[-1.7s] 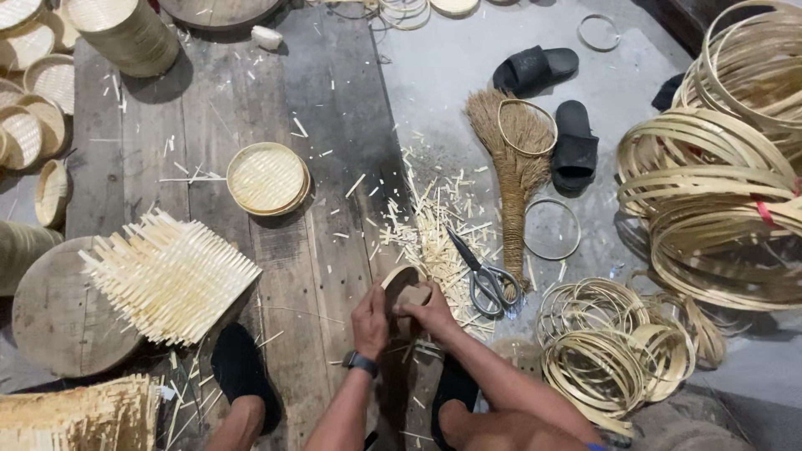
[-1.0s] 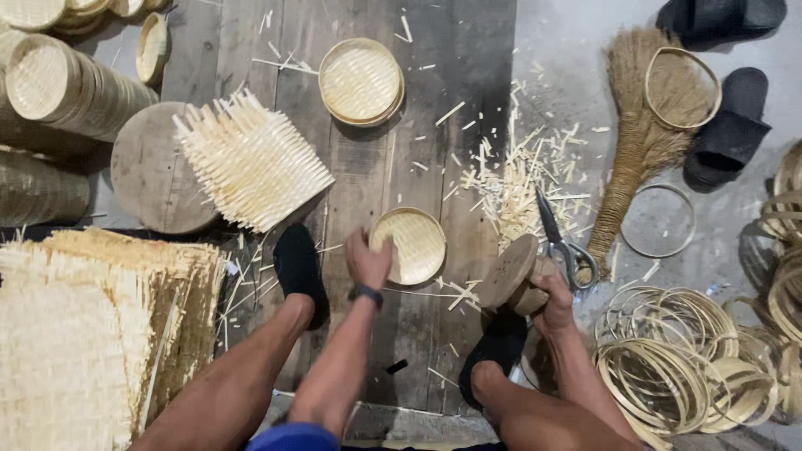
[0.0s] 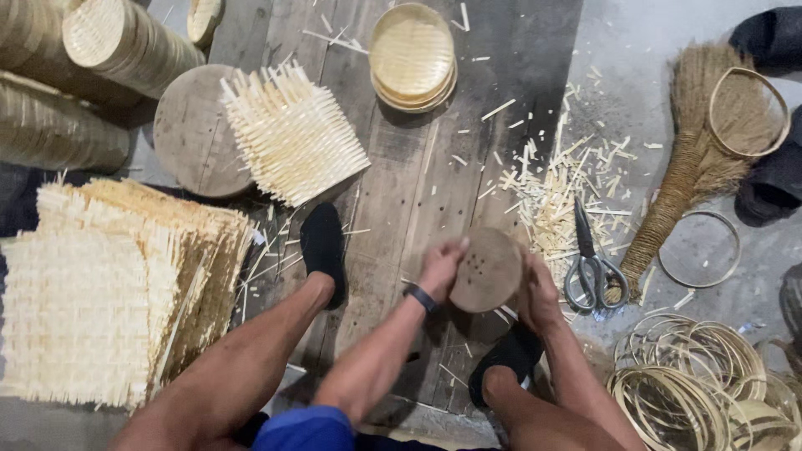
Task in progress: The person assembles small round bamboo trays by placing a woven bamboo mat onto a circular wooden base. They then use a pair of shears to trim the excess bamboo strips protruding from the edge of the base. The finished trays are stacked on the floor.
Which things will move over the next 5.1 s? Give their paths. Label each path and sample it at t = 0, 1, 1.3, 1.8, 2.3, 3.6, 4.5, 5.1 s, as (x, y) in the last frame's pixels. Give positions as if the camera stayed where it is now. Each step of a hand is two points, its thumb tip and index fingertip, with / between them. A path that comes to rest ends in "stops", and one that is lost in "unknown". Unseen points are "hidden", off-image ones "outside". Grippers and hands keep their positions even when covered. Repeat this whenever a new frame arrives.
round wooden mold: (485, 269) (457, 247) (457, 247) (457, 247) hidden hidden hidden hidden
square woven bamboo mat: (301, 138) (290, 138) (292, 138) (391, 187) (465, 247) (471, 253) stops
thin bamboo ring: (699, 248) (699, 248) (699, 248) (699, 248) (699, 248) hidden (500, 314) (490, 238)
left hand: (469, 244)/(469, 245) (276, 177)/(271, 175) (273, 179)/(276, 180) (349, 205)/(327, 189) (423, 248)/(413, 235) (481, 222)/(461, 192) (461, 208)/(460, 282) (423, 207)/(433, 226)
right hand: (537, 260)/(512, 245) (503, 268)/(493, 273) (510, 275)/(501, 275) (525, 262)/(512, 260) (498, 257)/(515, 244) (700, 269)/(698, 262) (471, 295)/(472, 285) (568, 240)/(536, 256)

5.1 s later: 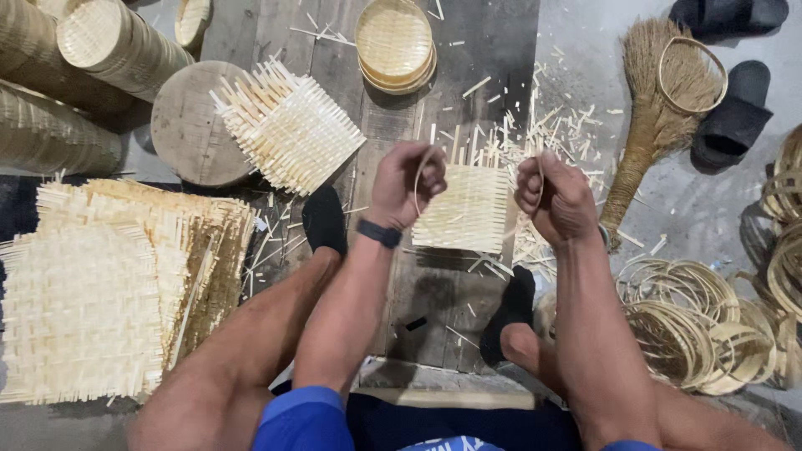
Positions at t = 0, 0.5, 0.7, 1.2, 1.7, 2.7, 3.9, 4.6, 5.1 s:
thin bamboo ring: (479, 183) (462, 162) (463, 205) (458, 208) (458, 211) (455, 210) (473, 207) (468, 220) (461, 226)
left hand: (421, 137)/(432, 152) (405, 133)/(407, 148) (420, 178)/(417, 177) (419, 205)/(413, 200) (417, 207)/(411, 203) (416, 208)/(411, 211) (464, 172)/(462, 166) (458, 175)/(450, 178) (451, 179)/(453, 179)
right hand: (548, 146)/(523, 168) (512, 168)/(509, 169) (502, 191)/(504, 191) (495, 212)/(501, 209) (493, 211)/(498, 207) (491, 218)/(494, 221) (458, 247)/(453, 261) (484, 210)/(486, 210) (478, 182)/(478, 187)

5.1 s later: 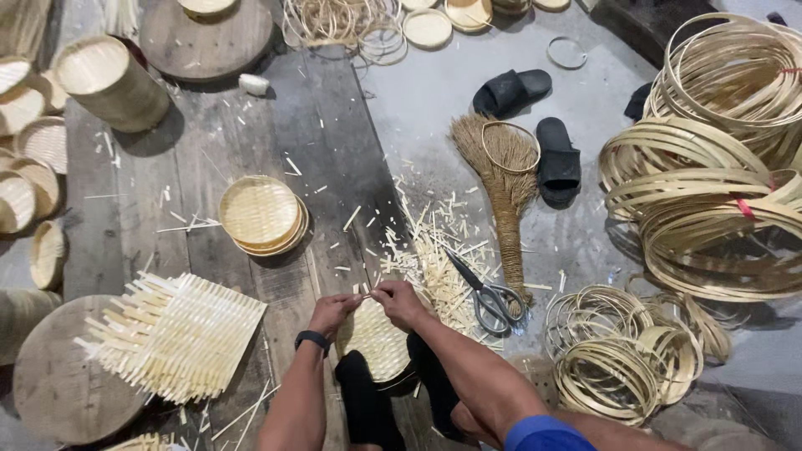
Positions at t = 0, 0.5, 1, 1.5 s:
left hand: (357, 298)/(360, 297) (357, 292)/(359, 293) (368, 294)/(364, 301) (347, 299)/(331, 295)
right hand: (375, 293)/(378, 297) (379, 283)/(387, 304) (382, 285)/(392, 301) (350, 296)/(360, 299)

